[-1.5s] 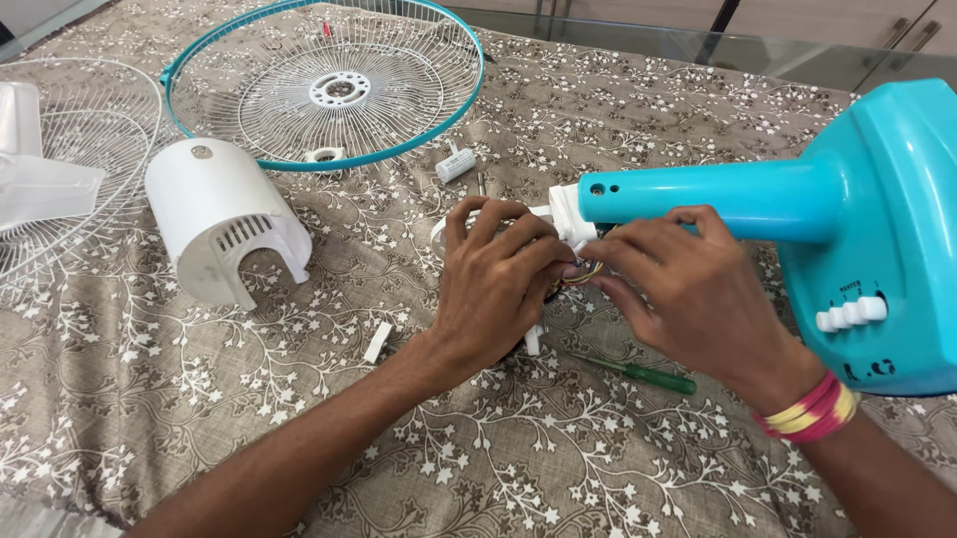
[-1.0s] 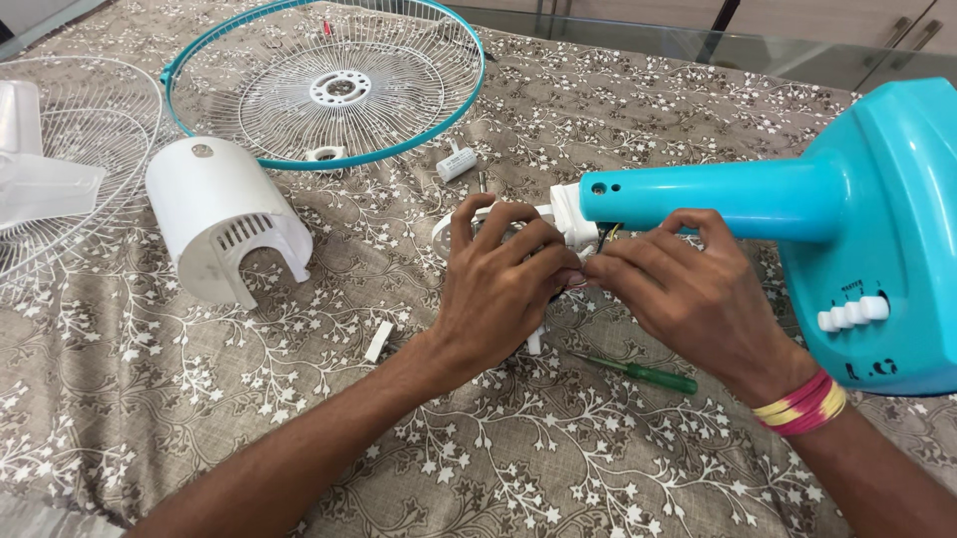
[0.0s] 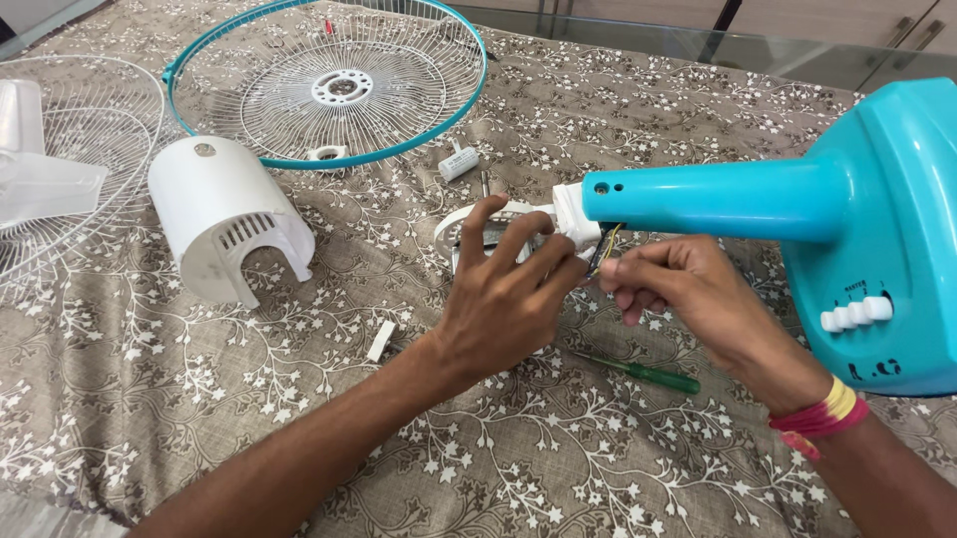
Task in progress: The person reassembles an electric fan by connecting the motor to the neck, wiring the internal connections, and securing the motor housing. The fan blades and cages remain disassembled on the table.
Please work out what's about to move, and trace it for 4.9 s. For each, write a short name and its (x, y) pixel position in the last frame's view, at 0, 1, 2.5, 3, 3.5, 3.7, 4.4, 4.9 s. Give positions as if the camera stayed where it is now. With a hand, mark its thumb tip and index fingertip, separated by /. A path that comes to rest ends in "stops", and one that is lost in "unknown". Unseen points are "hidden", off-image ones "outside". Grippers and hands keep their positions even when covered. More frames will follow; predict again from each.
bundle of thin coloured fan wires: (598, 260) (585, 276) (589, 263) (599, 255) (599, 254) (590, 266) (596, 256) (601, 256)
right hand: (607, 263)/(601, 284) (601, 277)/(603, 261) (613, 276)/(600, 260) (601, 274)/(594, 290) (598, 270)/(602, 302) (590, 283)/(604, 258) (593, 280)/(601, 264) (601, 271)/(603, 294)

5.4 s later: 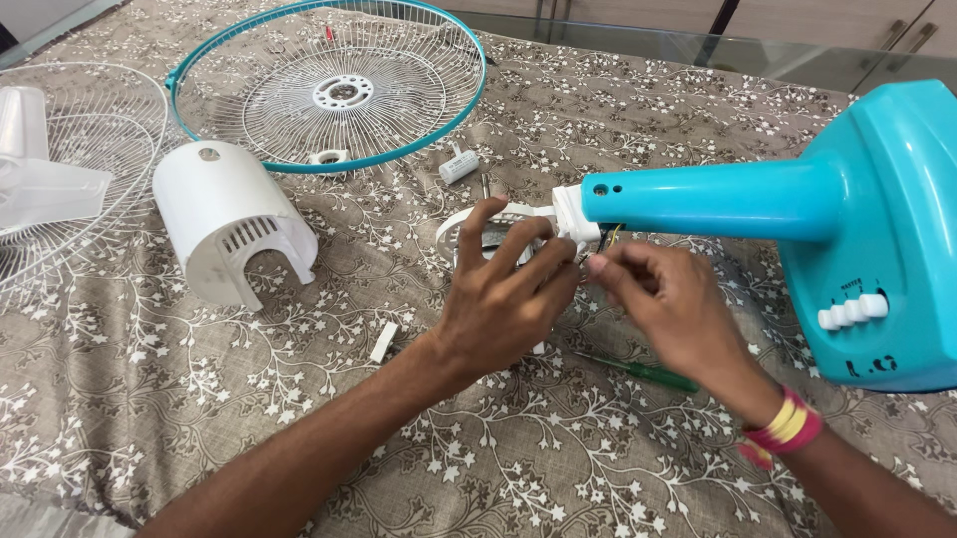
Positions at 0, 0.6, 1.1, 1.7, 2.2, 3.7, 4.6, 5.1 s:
bundle of thin coloured fan wires: (601, 250) (600, 253) (598, 255) (593, 265) (600, 253) (586, 267) (596, 258) (596, 251)
right hand: (592, 271)/(598, 282) (603, 290)/(597, 271) (593, 277)/(597, 282) (601, 263)/(597, 273) (603, 288)/(596, 271) (592, 286)/(594, 263) (589, 292)/(594, 280) (581, 292)/(589, 279)

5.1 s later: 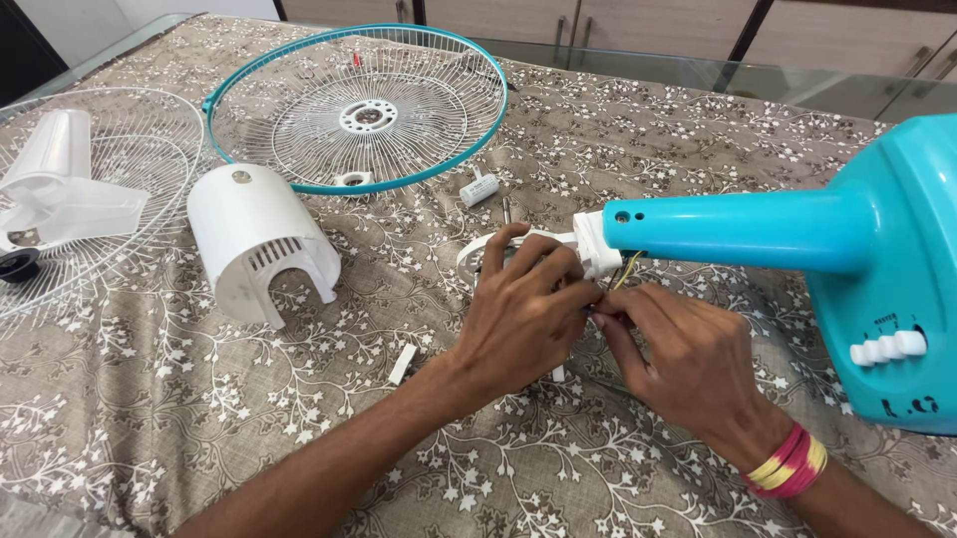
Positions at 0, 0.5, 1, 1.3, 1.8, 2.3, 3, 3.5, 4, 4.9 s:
bundle of thin coloured fan wires: (618, 279) (618, 283) (611, 292) (614, 287) (612, 288) (615, 282) (612, 292) (583, 290) (592, 302) (600, 305)
left hand: (583, 303)/(592, 299) (593, 322)/(587, 304) (586, 318)/(587, 308) (570, 304)/(583, 304) (582, 307)/(584, 306) (572, 297)/(583, 303) (577, 309)/(583, 303) (575, 301)/(580, 306) (567, 288)/(574, 301) (569, 298)/(587, 306)
right hand: (602, 320)/(610, 307) (615, 316)/(617, 307) (613, 310)/(612, 326) (621, 315)/(611, 325) (606, 329)/(617, 302) (613, 313)/(609, 319) (630, 284)/(620, 288) (596, 308)/(593, 282) (606, 295)/(598, 281) (611, 298)/(600, 278)

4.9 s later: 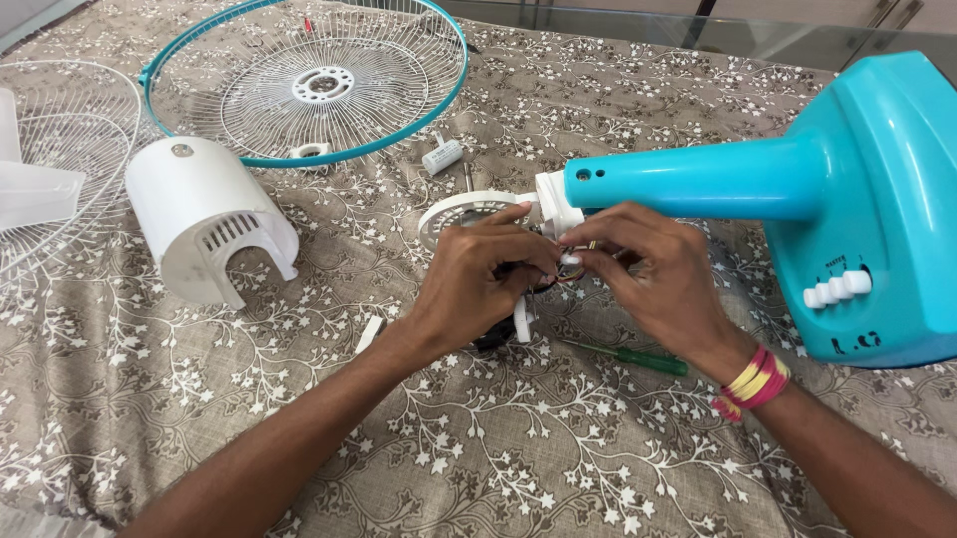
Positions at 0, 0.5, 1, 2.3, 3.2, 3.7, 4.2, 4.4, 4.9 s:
bundle of thin coloured fan wires: (567, 267) (573, 254) (568, 256) (571, 261) (572, 270) (581, 250) (577, 255) (572, 266) (568, 268)
left hand: (536, 262)/(554, 269) (560, 266)/(554, 262) (557, 268)/(554, 230) (559, 273)/(552, 232) (553, 275)/(550, 229) (561, 274)/(566, 260) (550, 267)/(553, 251) (549, 268)/(546, 240) (547, 268)/(541, 228)
right hand: (578, 260)/(565, 239) (585, 265)/(579, 255) (570, 272)/(570, 244) (576, 272)/(577, 241) (595, 273)/(581, 263) (583, 275)/(587, 273) (592, 251)/(574, 262) (596, 253)/(579, 236) (582, 268)/(578, 254)

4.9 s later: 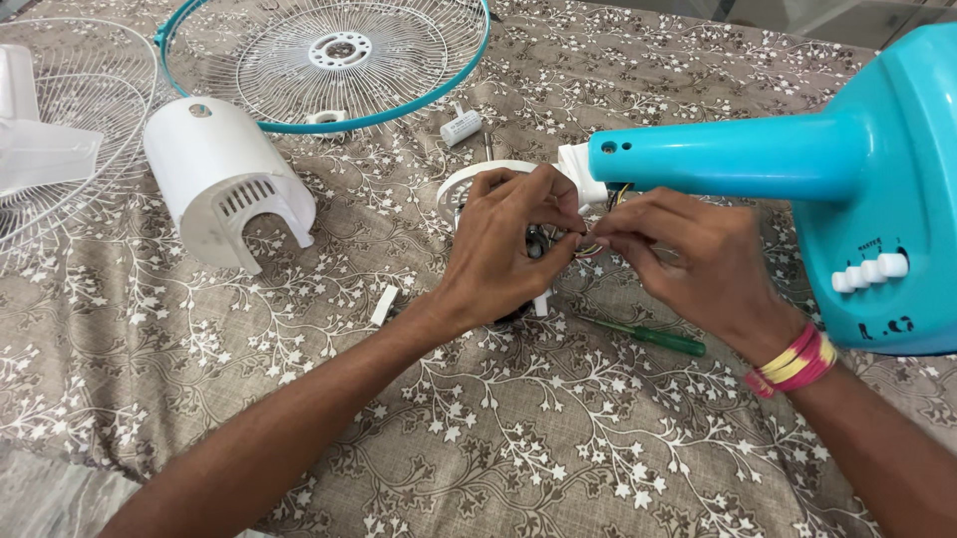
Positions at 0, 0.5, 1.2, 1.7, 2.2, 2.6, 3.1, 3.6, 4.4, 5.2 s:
left hand: (568, 242)/(565, 200) (563, 240)/(562, 197) (562, 247)/(564, 208) (558, 251)/(566, 214) (559, 245)/(563, 210) (563, 244)/(559, 207) (564, 239)/(557, 202) (564, 241)/(561, 203) (571, 246)/(579, 232) (568, 247)/(565, 223)
right hand: (606, 243)/(602, 227) (599, 241)/(592, 226) (610, 230)/(597, 234) (597, 241)/(591, 235) (600, 237)/(590, 235) (596, 236)/(590, 244) (596, 246)/(585, 235) (595, 246)/(591, 233) (598, 238)/(591, 254) (596, 252)/(596, 233)

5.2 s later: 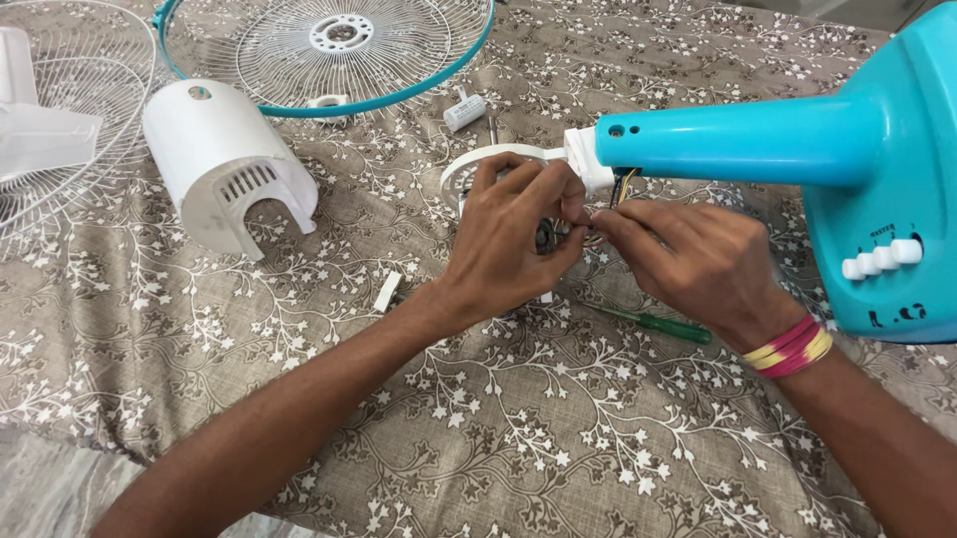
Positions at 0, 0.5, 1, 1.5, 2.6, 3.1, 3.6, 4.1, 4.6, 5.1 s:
bundle of thin coloured fan wires: (595, 226) (603, 216) (602, 223) (598, 217) (596, 225) (605, 208) (613, 208) (603, 207) (608, 203) (600, 224)
left hand: (575, 230)/(572, 205) (582, 226)/(580, 216) (575, 219)/(581, 196) (573, 228)/(578, 208) (573, 230)/(573, 210) (583, 225)/(587, 211) (598, 230)/(587, 230) (569, 227)/(567, 210) (585, 228)/(587, 216) (572, 226)/(572, 212)
right hand: (603, 237)/(603, 217) (605, 227)/(596, 244) (635, 200)/(627, 193) (607, 237)/(609, 218) (603, 228)/(607, 206) (604, 227)/(609, 218) (610, 223)/(605, 244) (595, 238)/(603, 217) (606, 226)/(601, 232) (618, 207)/(622, 208)

